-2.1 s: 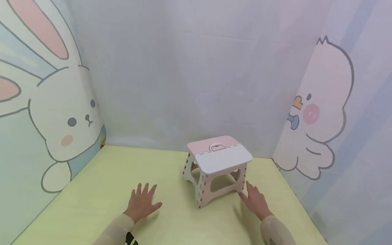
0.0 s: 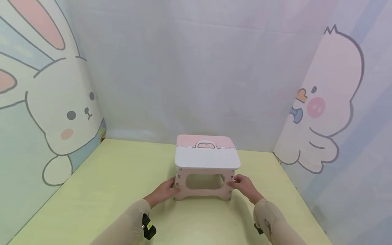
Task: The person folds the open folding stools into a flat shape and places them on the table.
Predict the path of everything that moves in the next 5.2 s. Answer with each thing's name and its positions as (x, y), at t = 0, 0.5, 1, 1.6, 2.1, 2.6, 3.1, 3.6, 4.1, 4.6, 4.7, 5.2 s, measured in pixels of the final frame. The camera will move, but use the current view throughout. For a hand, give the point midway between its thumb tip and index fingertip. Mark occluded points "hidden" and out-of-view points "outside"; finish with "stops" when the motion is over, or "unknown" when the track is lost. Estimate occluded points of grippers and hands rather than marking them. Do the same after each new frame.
pink and white folding stool: (206, 166) (198, 165) stops
left hand: (178, 185) (171, 179) (173, 184) (175, 185) (174, 188) stops
right hand: (230, 186) (222, 184) (216, 186) (215, 189) (217, 190) stops

